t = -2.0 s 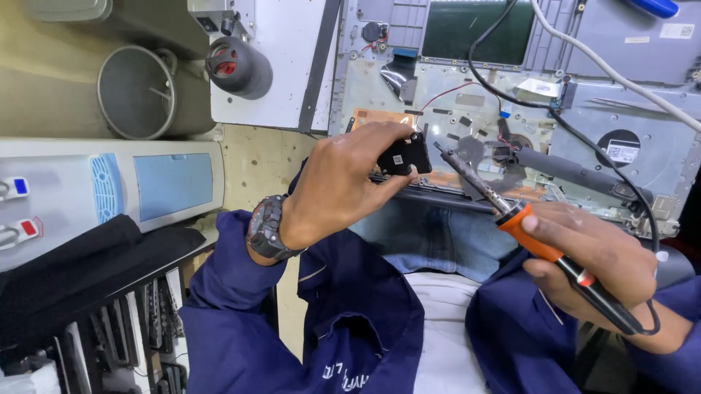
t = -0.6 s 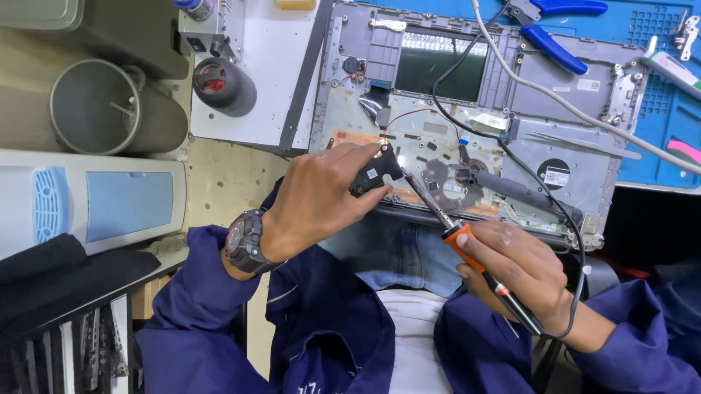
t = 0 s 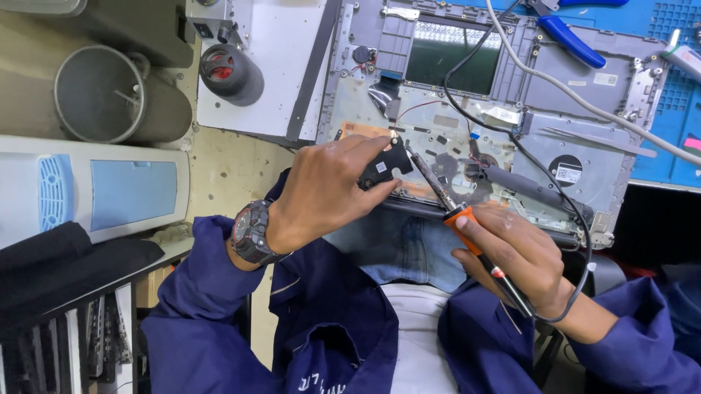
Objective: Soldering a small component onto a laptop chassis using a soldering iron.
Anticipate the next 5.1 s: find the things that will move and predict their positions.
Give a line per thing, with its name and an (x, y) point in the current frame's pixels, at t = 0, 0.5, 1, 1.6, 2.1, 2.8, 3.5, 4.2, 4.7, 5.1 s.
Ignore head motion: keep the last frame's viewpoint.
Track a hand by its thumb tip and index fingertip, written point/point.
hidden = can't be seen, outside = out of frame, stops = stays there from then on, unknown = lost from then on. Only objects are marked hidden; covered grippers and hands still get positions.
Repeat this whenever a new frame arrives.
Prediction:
orange and black soldering iron: (464, 228) (469, 223) (523, 234) (535, 236) (566, 229) (574, 223) (574, 222) (596, 214) (622, 220) (616, 237)
small black plastic component with white label: (386, 164) (388, 168) (390, 163) (387, 157) (381, 157) (382, 157) (382, 155) (378, 154) (374, 144) (386, 157)
left hand: (397, 182)/(390, 140) (401, 186)/(392, 142) (404, 189)/(398, 137) (401, 179)/(407, 137) (397, 176)/(399, 130) (396, 179)/(399, 133) (400, 174)/(402, 126) (398, 174)/(397, 128) (393, 170)/(385, 118) (398, 187)/(401, 114)
right hand: (453, 251)/(463, 223) (457, 249)/(469, 219) (519, 271)/(517, 228) (519, 269)/(529, 231) (539, 285)/(545, 228) (548, 279)/(552, 224) (541, 275)/(557, 224) (561, 268)/(582, 215) (575, 285)/(630, 218) (576, 258)/(606, 239)

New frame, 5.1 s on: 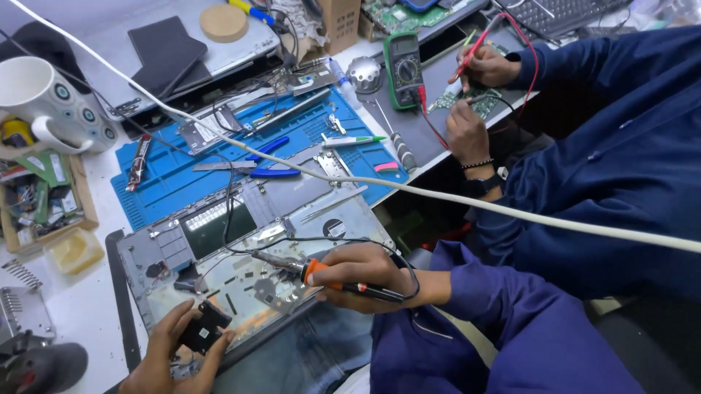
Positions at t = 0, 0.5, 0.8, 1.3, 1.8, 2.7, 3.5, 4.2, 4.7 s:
orange and black soldering iron: (320, 274) (319, 275) (314, 269) (314, 273) (311, 283) (290, 325) (296, 321) (300, 322) (301, 309)
small black plastic component with white label: (205, 328) (208, 326) (202, 331) (214, 328) (217, 331) (220, 324) stops
left hand: (233, 339)/(193, 295) (228, 349)/(198, 292) (221, 351)/(193, 297) (237, 342)/(213, 302) (240, 343)/(213, 313) (235, 333)/(214, 311) stops
right hand: (319, 299)/(310, 281) (319, 308)/(308, 292) (318, 304)/(302, 283) (322, 303)/(302, 289) (321, 313)/(299, 300) (298, 343)/(283, 339) (305, 337)/(289, 331) (310, 337)/(293, 328) (310, 325)/(292, 314)

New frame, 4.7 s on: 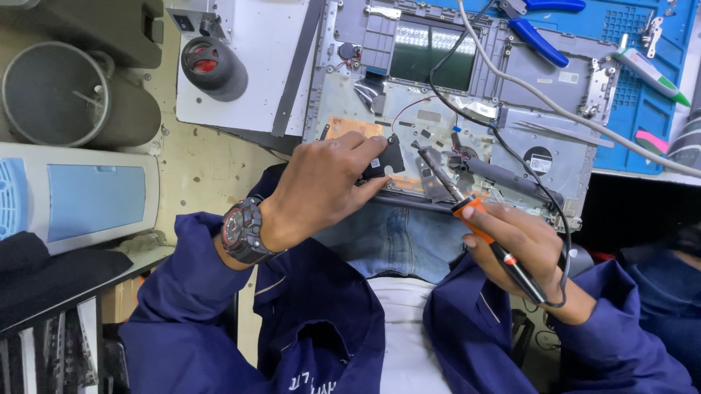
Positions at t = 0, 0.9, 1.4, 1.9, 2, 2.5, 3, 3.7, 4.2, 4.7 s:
orange and black soldering iron: (474, 217) (470, 210) (471, 209) (470, 213) (473, 215) (468, 211) (469, 211) (466, 210) (471, 213) (499, 196)
small black plastic component with white label: (382, 160) (380, 157) (380, 157) (380, 156) (381, 155) (380, 155) (380, 155) (378, 157) (380, 155) (375, 146)
left hand: (383, 183)/(383, 147) (386, 178)/(372, 148) (385, 179)/(375, 144) (387, 179)/(377, 143) (386, 178)/(376, 142) (381, 177)/(379, 144) (381, 177)/(381, 142) (382, 176)/(378, 145) (383, 176)/(381, 141) (393, 181)/(374, 130)
right hand: (468, 237)/(463, 214) (467, 223)/(470, 206) (465, 222)/(468, 203) (466, 227)/(465, 207) (468, 229)/(471, 210) (466, 224)/(458, 204) (466, 225)/(459, 208) (464, 223)/(456, 207) (468, 225)/(462, 210) (508, 213)/(509, 188)

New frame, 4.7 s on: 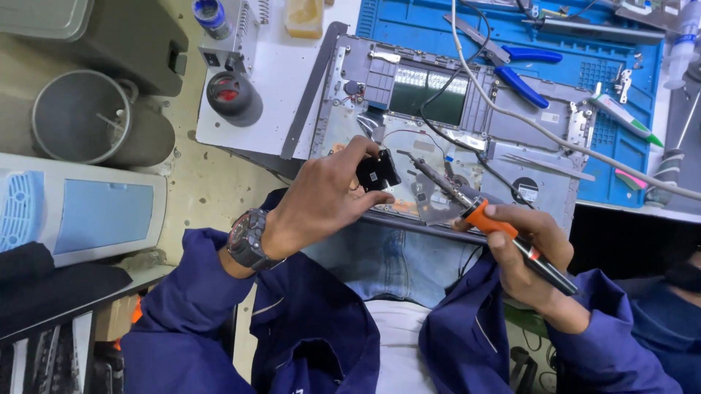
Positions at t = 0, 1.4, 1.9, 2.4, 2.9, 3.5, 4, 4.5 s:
orange and black soldering iron: (489, 221) (469, 229) (468, 231) (472, 229) (474, 235) (518, 224) (609, 126) (562, 51)
left hand: (392, 204)/(376, 157) (391, 202)/(374, 161) (390, 203)/(375, 163) (390, 203)/(375, 163) (390, 202)/(376, 160) (386, 195)/(376, 151) (380, 195)/(378, 134) (376, 200)/(390, 152)
right hand: (496, 236)/(498, 214) (470, 249)/(476, 220) (468, 249)/(473, 223) (473, 248)/(470, 221) (478, 250)/(477, 229) (522, 235)/(527, 216) (604, 129)/(622, 116) (555, 48)/(568, 40)

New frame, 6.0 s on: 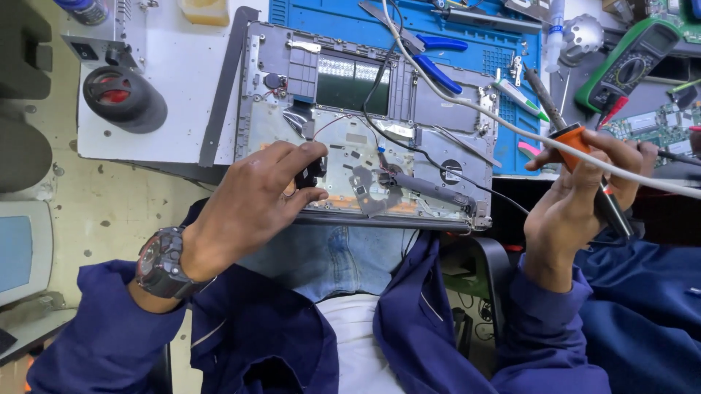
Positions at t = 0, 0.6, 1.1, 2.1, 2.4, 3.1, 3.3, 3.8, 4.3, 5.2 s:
orange and black soldering iron: (573, 147) (580, 152) (561, 154) (606, 106) (554, 66) (541, 62) (538, 66) (530, 67) (581, 75) (444, 203)
right hand: (592, 155)/(583, 141) (574, 151)/(589, 141) (564, 147)/(571, 147) (605, 98)/(608, 102) (562, 50)/(565, 63) (530, 50)/(539, 50) (523, 66)/(530, 54) (517, 72)/(526, 54) (573, 70)/(583, 63) (444, 213)/(446, 186)

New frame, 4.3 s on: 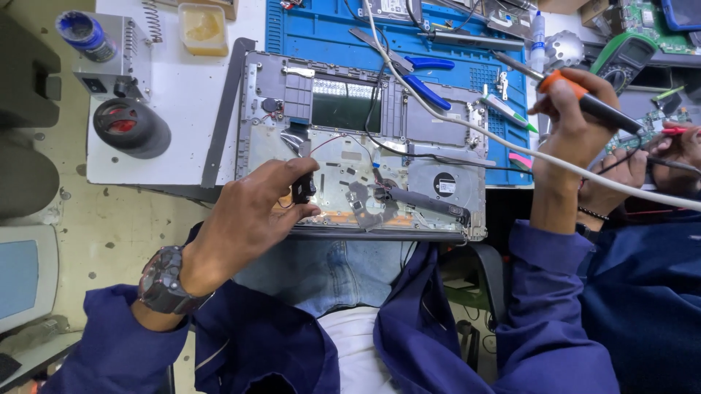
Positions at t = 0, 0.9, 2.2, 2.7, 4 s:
orange and black soldering iron: (561, 88) (437, 214) (428, 219) (424, 219) (413, 231)
left hand: (317, 211)/(314, 164) (325, 219)/(320, 174) (297, 196)/(324, 179) stops
right hand: (553, 83)/(561, 77) (437, 224)/(438, 198) (426, 233)/(425, 207) (423, 232)/(422, 208) (410, 239)/(411, 230)

